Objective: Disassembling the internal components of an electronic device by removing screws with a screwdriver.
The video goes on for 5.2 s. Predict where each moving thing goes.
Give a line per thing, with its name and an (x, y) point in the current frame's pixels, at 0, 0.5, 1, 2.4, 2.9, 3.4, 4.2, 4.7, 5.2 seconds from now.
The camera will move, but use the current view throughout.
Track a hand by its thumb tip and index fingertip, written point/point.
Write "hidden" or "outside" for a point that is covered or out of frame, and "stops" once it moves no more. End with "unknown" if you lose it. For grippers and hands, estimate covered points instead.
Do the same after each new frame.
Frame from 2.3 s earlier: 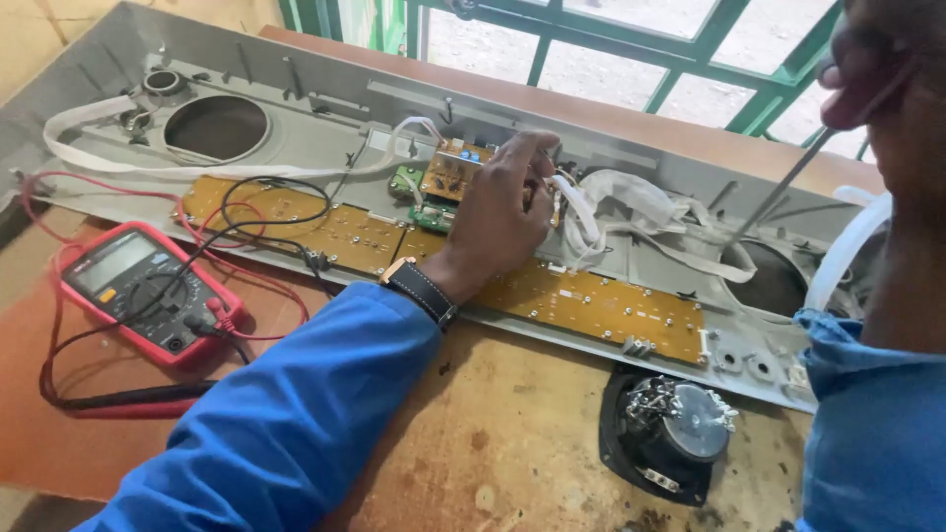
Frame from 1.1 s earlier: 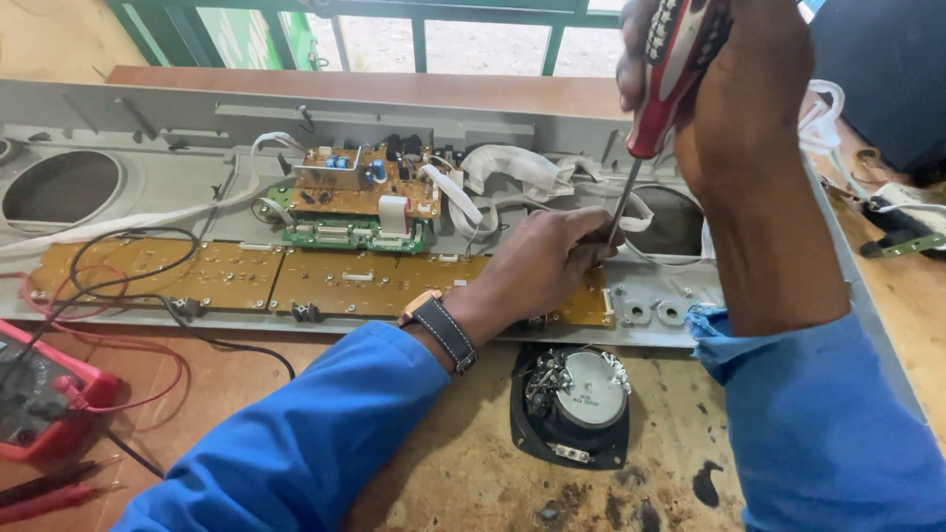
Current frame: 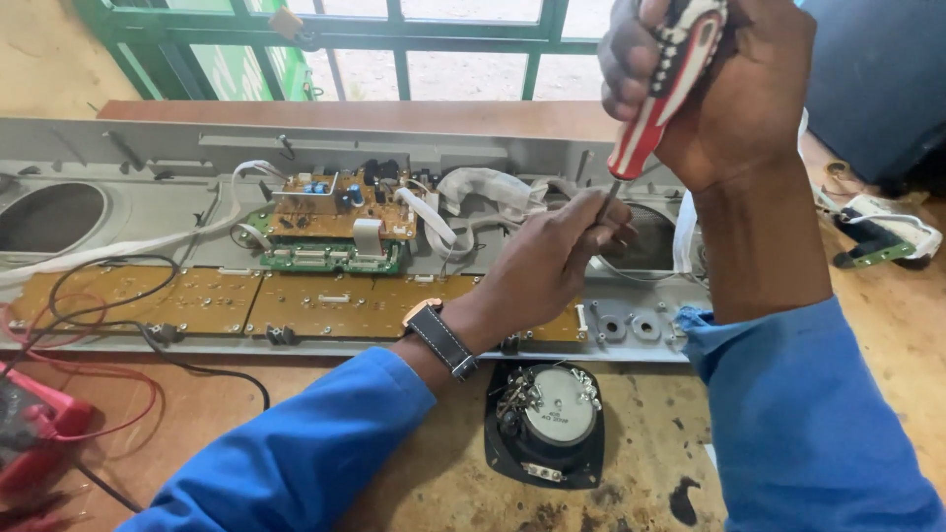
stars-and-stripes screwdriver: (647, 126) (648, 138) (641, 141) (715, 120) (733, 121) (689, 139) (579, 148) (577, 145) (563, 135)
small metal screw: hidden hidden hidden (594, 266) (598, 408) hidden hidden hidden hidden
left hand: (605, 230)/(620, 226) (614, 236)/(609, 236) (629, 243)/(584, 246) (585, 296)/(576, 280) (593, 399)/(582, 385) (570, 291)/(552, 285) (543, 270)/(524, 278) (543, 268)/(513, 273) (541, 271)/(501, 271)
right hand: outside/(649, 35) (646, 45)/(654, 46) (627, 72)/(626, 14) outside/(796, 10) outside/(807, 41) outside/(716, 31) outside/(556, 56) outside/(553, 51) outside/(572, 13)

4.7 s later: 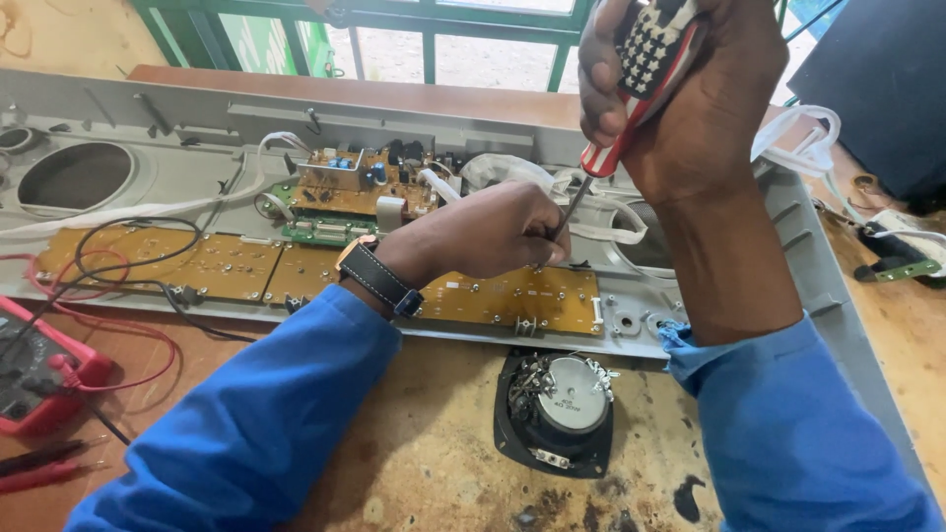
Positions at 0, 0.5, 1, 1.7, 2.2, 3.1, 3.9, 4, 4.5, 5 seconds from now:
stars-and-stripes screwdriver: (618, 130) (601, 121) (600, 129) (605, 123) (597, 126) (600, 129) (632, 124) (665, 113) (726, 96) (710, 103)
small metal screw: hidden hidden hidden hidden hidden hidden hidden hidden (594, 373) (601, 398)
left hand: (563, 258)/(532, 261) (560, 261)/(521, 258) (570, 204)/(592, 219) (599, 219)/(565, 210) (602, 205)/(550, 205) (542, 265)/(552, 249) (529, 258)/(543, 252) (527, 239)/(553, 248) (578, 361)/(600, 349) (593, 399)/(609, 371)
right hand: outside/(602, 32) outside outside/(599, 15) outside/(626, 1) (551, 47)/(583, 12) (563, 36)/(580, 40) outside/(653, 19) outside/(688, 1) outside outside

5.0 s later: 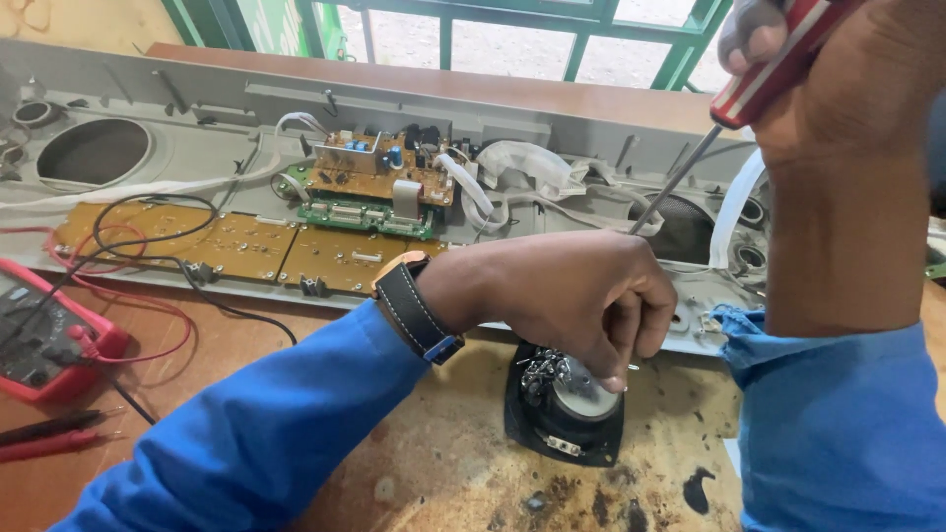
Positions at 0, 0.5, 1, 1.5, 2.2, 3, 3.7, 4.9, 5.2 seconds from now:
stars-and-stripes screwdriver: (748, 92) (694, 114) (652, 126) (643, 131) (653, 126) (683, 153) (673, 138) (682, 119) (679, 124)
left hand: (614, 389)/(631, 361) (574, 253)/(577, 230) (591, 261)/(575, 266) (589, 268)/(564, 268) (588, 269)/(561, 262) (602, 266)/(598, 270) (627, 263)/(602, 258) (608, 246)/(623, 247) (608, 246)/(621, 249)
right hand: outside outside/(713, 2) outside/(653, 22) outside/(634, 33) outside/(640, 31) outside/(699, 69) (814, 25)/(681, 47) outside/(628, 34) outside/(631, 40)

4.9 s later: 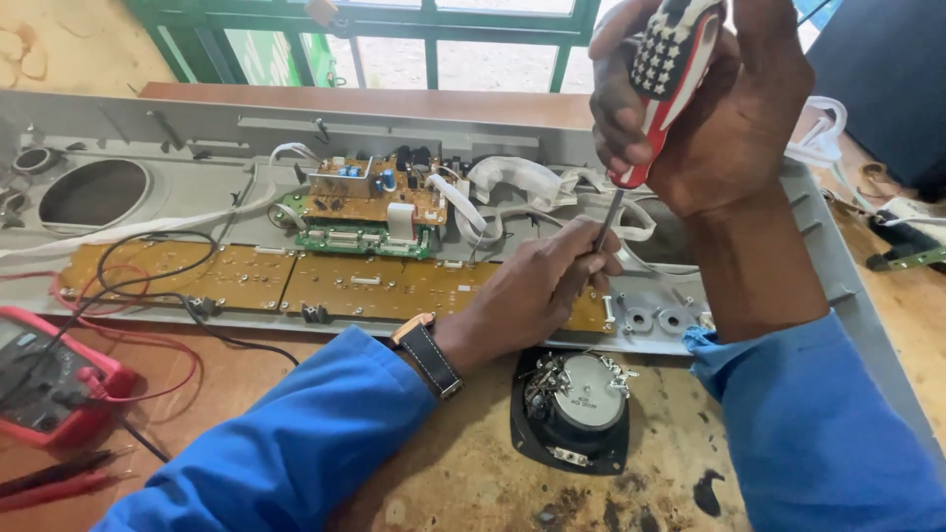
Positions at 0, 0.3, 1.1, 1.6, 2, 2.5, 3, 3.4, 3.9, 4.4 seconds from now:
stars-and-stripes screwdriver: (650, 136) (647, 142) (634, 143) (636, 154) (649, 154) (650, 154) (648, 155) (642, 155) (603, 154) (645, 129)
left hand: (596, 256)/(611, 257) (596, 257)/(609, 259) (599, 260)/(595, 261) (610, 263)/(587, 263) (606, 261)/(599, 264) (598, 264)/(604, 262) (595, 263)/(604, 264) (598, 261)/(595, 267) (613, 274)/(575, 271) (566, 288)/(570, 288)
right hand: outside/(593, 58) (740, 1)/(596, 64) outside/(629, 47) outside/(642, 65) (749, 20)/(631, 73) outside/(620, 76) (702, 37)/(633, 45) (631, 82)/(615, 59) (584, 103)/(561, 91) (651, 59)/(603, 75)

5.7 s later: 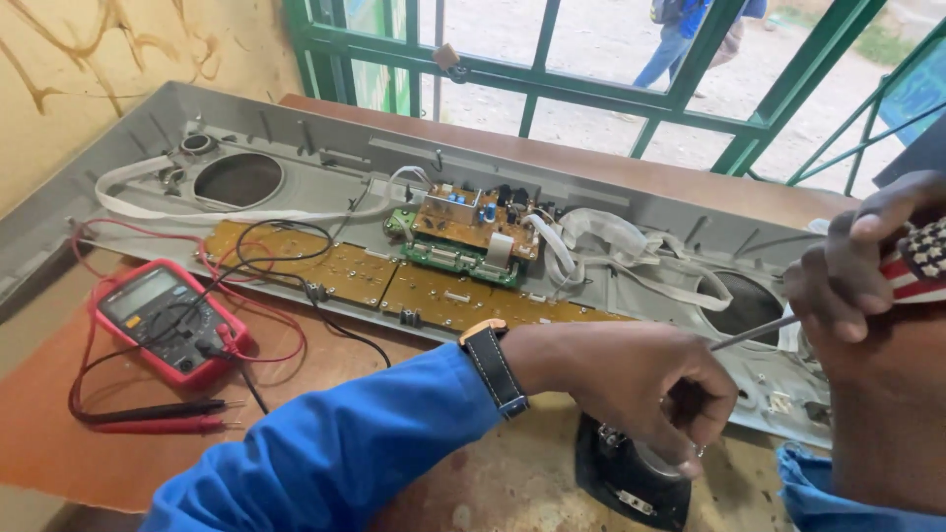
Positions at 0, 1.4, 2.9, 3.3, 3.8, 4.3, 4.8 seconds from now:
stars-and-stripes screwdriver: (894, 284) (864, 279) (884, 294) (851, 293) (880, 288) (870, 273) (837, 279)
left hand: (695, 470)/(687, 440) (712, 367)/(713, 365) (771, 352)/(761, 359) (786, 367)/(777, 346) (775, 350)/(757, 351) (754, 346)/(753, 340) (754, 358)/(741, 349)
right hand: (944, 251)/(863, 232) outside/(817, 242) outside/(877, 218) outside/(869, 214) outside/(882, 198) outside/(852, 184) (845, 214)/(844, 183)

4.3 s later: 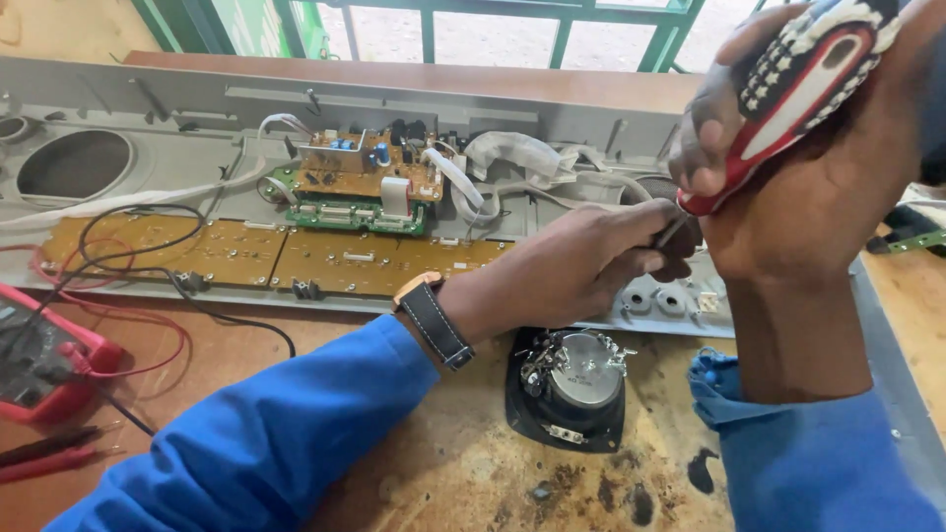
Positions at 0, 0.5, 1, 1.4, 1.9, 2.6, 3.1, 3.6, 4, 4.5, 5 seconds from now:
stars-and-stripes screwdriver: (743, 152) (722, 167) (725, 133) (728, 128) (825, 132) (736, 153) (738, 160) (737, 161) (705, 171) (726, 153) (713, 160)
left hand: (659, 256)/(658, 251) (661, 269)/(647, 262) (665, 274)/(641, 247) (670, 280)/(648, 234) (615, 302)/(620, 280) (622, 364)/(634, 321) (580, 372)/(580, 321) (625, 341)/(571, 291) (567, 280)/(576, 268) (588, 266)/(566, 278) (587, 272)/(564, 277)
right hand: (925, 50)/(724, 46) (717, 85)/(722, 49) (658, 96)/(685, 74) (665, 96)/(683, 77) (872, 33)/(814, 62) (748, 52)/(760, 65) (757, 61)/(757, 87) (764, 63)/(753, 88) (728, 84)/(732, 80) (694, 106)/(715, 72) (711, 105)/(701, 65)

